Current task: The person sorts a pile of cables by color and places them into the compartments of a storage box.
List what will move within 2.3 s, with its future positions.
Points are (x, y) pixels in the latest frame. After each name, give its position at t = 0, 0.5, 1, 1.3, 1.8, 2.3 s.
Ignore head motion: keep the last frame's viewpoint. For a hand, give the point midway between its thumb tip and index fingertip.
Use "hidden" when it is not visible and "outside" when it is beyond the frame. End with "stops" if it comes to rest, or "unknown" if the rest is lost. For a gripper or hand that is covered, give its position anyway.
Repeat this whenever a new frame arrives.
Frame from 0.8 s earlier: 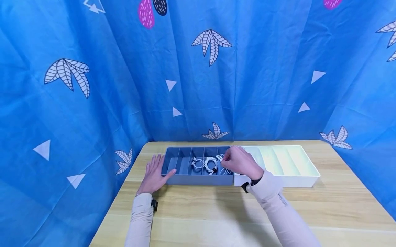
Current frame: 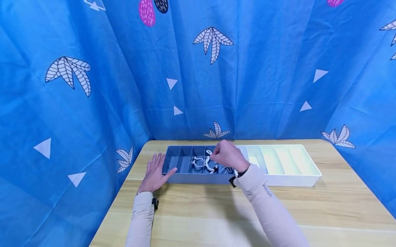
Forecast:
small coiled white cable: (210, 154) (203, 151) (197, 151) (194, 151) (190, 153) (188, 153)
right hand: (212, 161) (206, 157) (199, 157) (195, 157) (191, 158) (188, 158)

